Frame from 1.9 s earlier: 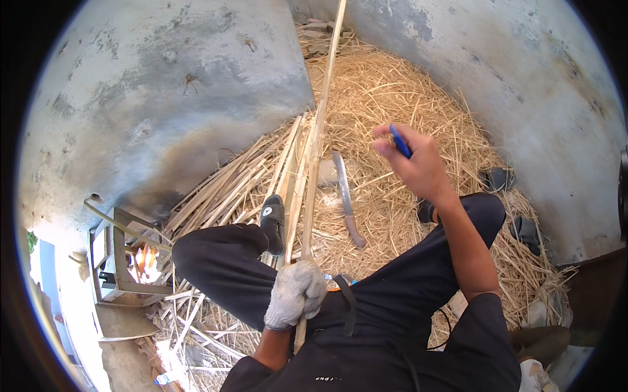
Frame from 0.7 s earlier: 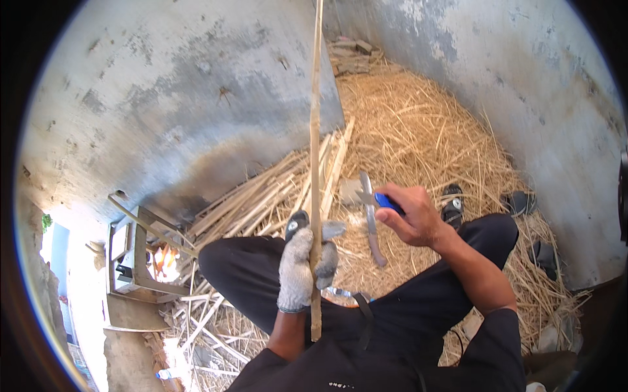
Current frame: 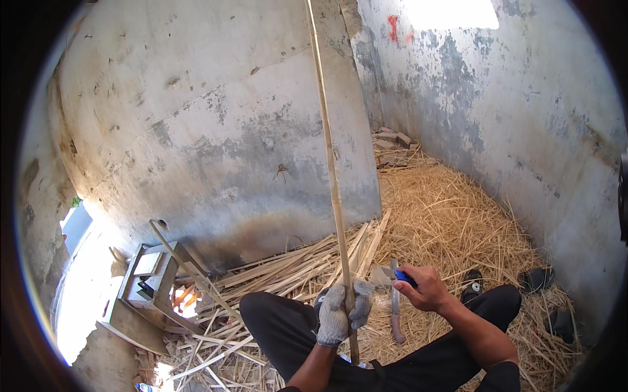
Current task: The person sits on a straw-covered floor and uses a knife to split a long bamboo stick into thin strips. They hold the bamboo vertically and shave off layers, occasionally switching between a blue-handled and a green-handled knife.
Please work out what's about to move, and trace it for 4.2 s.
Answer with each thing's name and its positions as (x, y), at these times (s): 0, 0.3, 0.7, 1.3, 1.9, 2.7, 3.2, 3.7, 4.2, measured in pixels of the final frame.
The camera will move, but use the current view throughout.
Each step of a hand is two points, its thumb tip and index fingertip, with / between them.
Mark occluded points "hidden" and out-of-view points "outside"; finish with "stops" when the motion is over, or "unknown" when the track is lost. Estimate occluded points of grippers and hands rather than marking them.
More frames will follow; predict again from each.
long bamboo strip: (332, 171) (331, 176) (369, 181) (475, 207) (377, 195) (371, 244) (374, 261) (376, 266) (371, 274)
dark blue utility knife: (403, 277) (409, 272) (402, 217) (400, 225) (398, 232) (401, 272) (386, 304) (388, 305) (445, 209)
left hand: (335, 284)/(364, 291) (340, 294)/(367, 307) (366, 319)/(368, 342) (388, 367)/(380, 378) (368, 346)/(367, 366) (365, 317)/(381, 332) (372, 319)/(383, 320) (374, 326)/(382, 328) (368, 333)/(373, 335)
right hand: (393, 286)/(398, 276) (399, 279)/(407, 274) (395, 232)/(407, 223) (451, 110)/(445, 131) (395, 237)/(403, 227) (396, 279)/(406, 277) (380, 313)/(393, 303) (379, 317)/(399, 301) (438, 216)/(445, 229)

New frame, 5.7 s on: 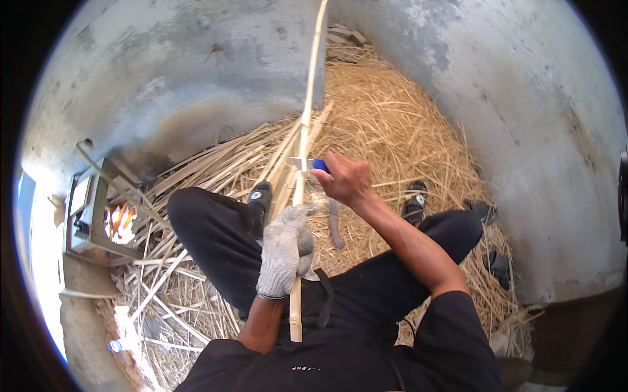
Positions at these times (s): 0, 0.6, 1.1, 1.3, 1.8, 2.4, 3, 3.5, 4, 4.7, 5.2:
long bamboo strip: (305, 137) (282, 138) (263, 168) (239, 176) (207, 170) (218, 151) (230, 133) (267, 120) (295, 128) (328, 137) (311, 140)
dark blue utility knife: (319, 166) (329, 185) (322, 203) (334, 205) (329, 246) stops
turquoise utility knife: hidden hidden hidden hidden (328, 285) (325, 282) (345, 220) (369, 186) (367, 181) (343, 180) (326, 169)
left hand: (298, 212)/(312, 212) (281, 203)/(296, 204) (286, 190)/(283, 188) (248, 202)/(254, 197) (208, 217)/(230, 208) (234, 207)/(240, 205) (233, 203)/(253, 209) (270, 212)/(283, 218) (286, 211)/(300, 223) (311, 228)/(322, 242) (314, 227)/(323, 241)
right hand: (313, 169)/(330, 167) (329, 194)/(315, 193) (327, 216)/(320, 193) (334, 214)/(330, 201) (332, 285)/(337, 279) (325, 290)/(330, 283) (340, 225)/(345, 216) (366, 198)/(369, 180) (362, 194)/(361, 164) (332, 194)/(347, 176) (320, 165)/(336, 164)

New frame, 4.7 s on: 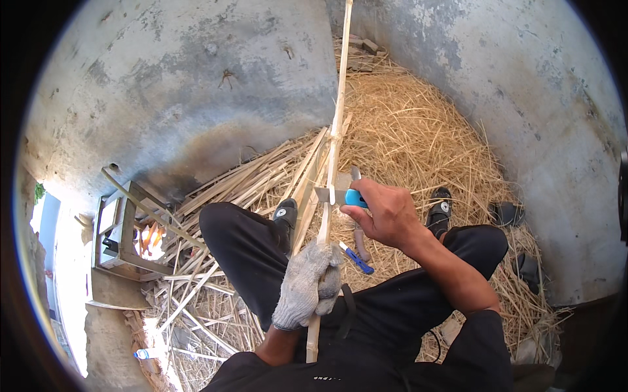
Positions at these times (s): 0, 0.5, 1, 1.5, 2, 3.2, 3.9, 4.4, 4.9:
long bamboo strip: (334, 157) (319, 161) (274, 166) (293, 164) (336, 168) (335, 173) (337, 163) (332, 163) (321, 167)
turquoise utility knife: (353, 198) (340, 186) (395, 198) (403, 206) (356, 200) (346, 196) (351, 208) (345, 187) (376, 173)
left hand: (322, 246)/(333, 260) (327, 245)/(336, 258) (275, 236)/(290, 253) (294, 232)/(305, 248) (327, 253)/(329, 271) (325, 248)/(329, 267) (305, 238)/(311, 266) (324, 232)/(322, 257) (311, 241)/(315, 263)
right hand: (342, 212)/(357, 194) (334, 182)/(351, 180) (382, 204)/(401, 161) (411, 218)/(411, 199) (346, 212)/(362, 198) (335, 207)/(362, 201) (342, 218)/(364, 211) (336, 194)/(361, 196) (375, 174)/(384, 181)

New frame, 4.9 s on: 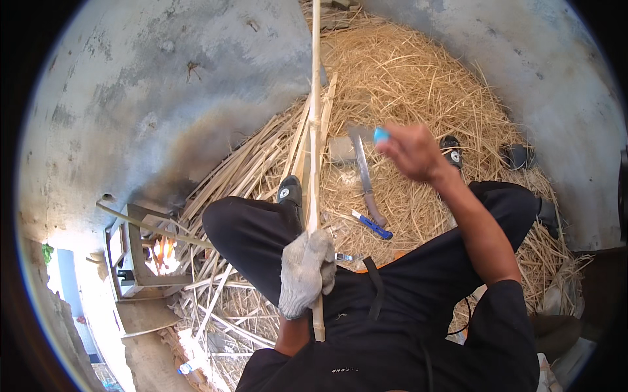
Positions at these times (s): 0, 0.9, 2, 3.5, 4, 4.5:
long bamboo strip: (314, 142) (341, 135) (336, 143) (201, 88) (345, 206) (354, 152)
turquoise utility knife: (380, 136) (361, 144) (363, 184) (350, 106) (381, 178) (401, 170)
left hand: (320, 231)/(329, 253) (344, 235)/(351, 260) (338, 239)/(341, 269) outside/(155, 367) (332, 276)/(334, 256) (343, 218)/(361, 226)
right hand: (380, 139)/(390, 143) (346, 155)/(377, 152) (350, 197)/(377, 186) (358, 117)/(355, 107) (371, 153)/(363, 144) (371, 161)/(360, 128)

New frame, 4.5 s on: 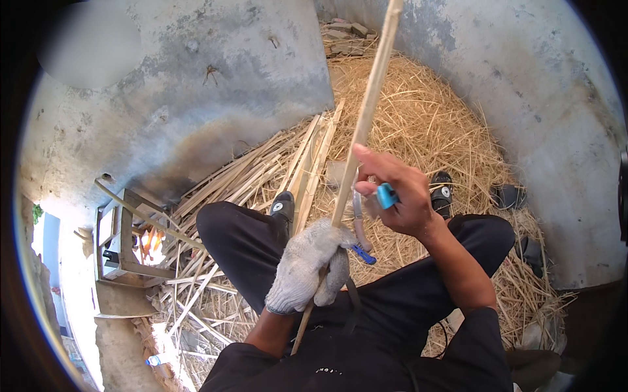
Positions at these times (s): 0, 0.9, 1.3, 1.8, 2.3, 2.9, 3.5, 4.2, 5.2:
long bamboo strip: (348, 176) (322, 169) (317, 168) (317, 177) (324, 192) (249, 244) (332, 191) (326, 190) (321, 187)
turquoise utility knife: (387, 196) (327, 218) (325, 226) (408, 127) (341, 188) (342, 210) (343, 233) (419, 145) (333, 239)
left hand: (331, 232)/(346, 242) (310, 234)/(325, 249) (306, 237)/(317, 254) (300, 252)/(315, 271) (314, 248)/(320, 264) (250, 284)/(264, 300) (304, 260)/(320, 282) (289, 275)/(310, 302) (297, 253)/(312, 252)
right hand: (362, 186)/(355, 156) (328, 232)/(330, 214) (319, 242)/(340, 223) (394, 141)/(399, 149) (330, 203)/(359, 196) (484, 106)/(479, 120) (334, 247)/(362, 228) (422, 151)/(419, 164) (324, 256)/(350, 233)

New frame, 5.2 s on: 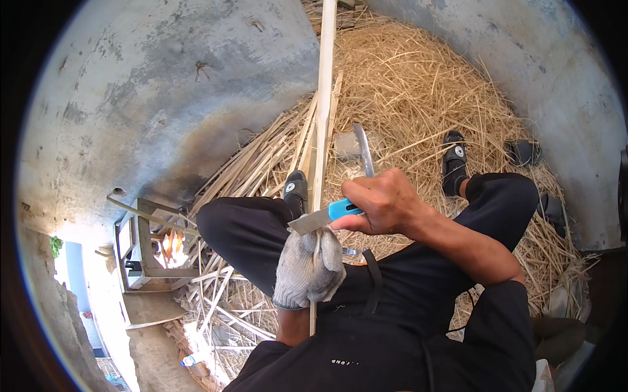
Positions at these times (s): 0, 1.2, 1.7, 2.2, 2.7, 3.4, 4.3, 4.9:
long bamboo strip: (321, 157) (369, 181) (317, 163) (336, 166) (312, 150) (329, 147) (315, 155) (324, 159)
turquoise utility knife: (341, 209) (410, 60) (339, 193) (441, 80) (372, 149) (350, 183) (339, 197) (351, 136)
left hand: (304, 228)/(321, 226) (329, 246)/(336, 234) (310, 223)/(318, 211) (329, 232)/(334, 213) (320, 217)/(312, 197) (322, 213)/(324, 197) (322, 216)/(329, 210) (328, 208)/(334, 200)
right hand: (332, 229)/(358, 201) (399, 73)/(409, 98) (332, 209)/(357, 191) (437, 87)/(431, 111) (366, 161)/(379, 161) (342, 200)/(360, 183) (330, 214)/(358, 194) (340, 141)/(370, 143)

